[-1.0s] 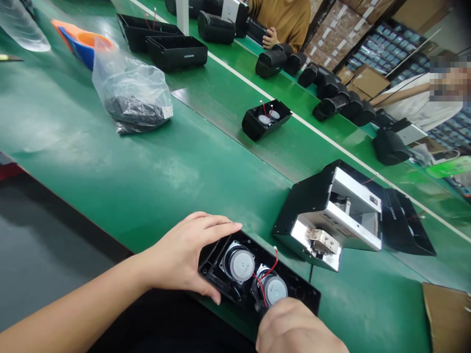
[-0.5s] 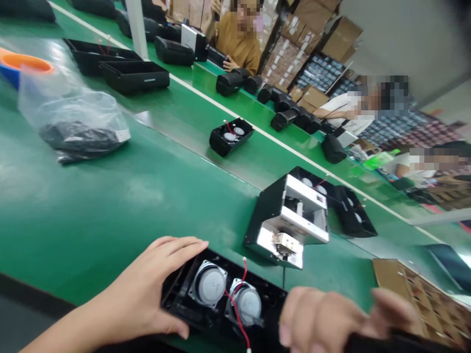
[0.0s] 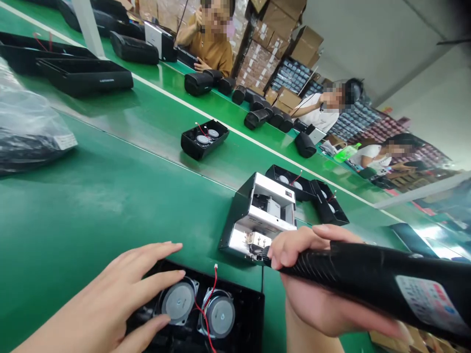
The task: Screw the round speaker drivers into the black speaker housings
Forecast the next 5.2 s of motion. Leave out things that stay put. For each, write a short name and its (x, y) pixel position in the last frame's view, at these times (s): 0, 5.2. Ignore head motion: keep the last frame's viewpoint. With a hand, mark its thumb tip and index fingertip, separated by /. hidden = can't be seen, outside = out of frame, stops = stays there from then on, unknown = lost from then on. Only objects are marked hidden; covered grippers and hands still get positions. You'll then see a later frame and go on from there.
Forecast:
clear plastic bag of black screws: (26, 127) (323, 240)
right hand: (426, 332)/(316, 229) (361, 219)/(335, 219)

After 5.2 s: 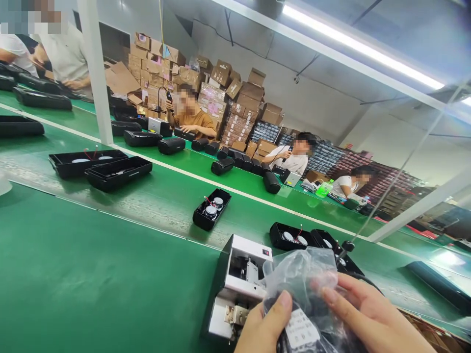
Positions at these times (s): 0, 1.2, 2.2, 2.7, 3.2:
clear plastic bag of black screws: (309, 304) (308, 285) (309, 283) (306, 285) (303, 287)
left hand: (286, 289)/(298, 296) (277, 273)/(301, 289) (283, 264)/(305, 275) (279, 262)/(301, 277) unknown
right hand: (314, 283)/(305, 281) (303, 242)/(305, 246) (304, 241)/(310, 242) (304, 232)/(306, 247) (301, 237)/(307, 253)

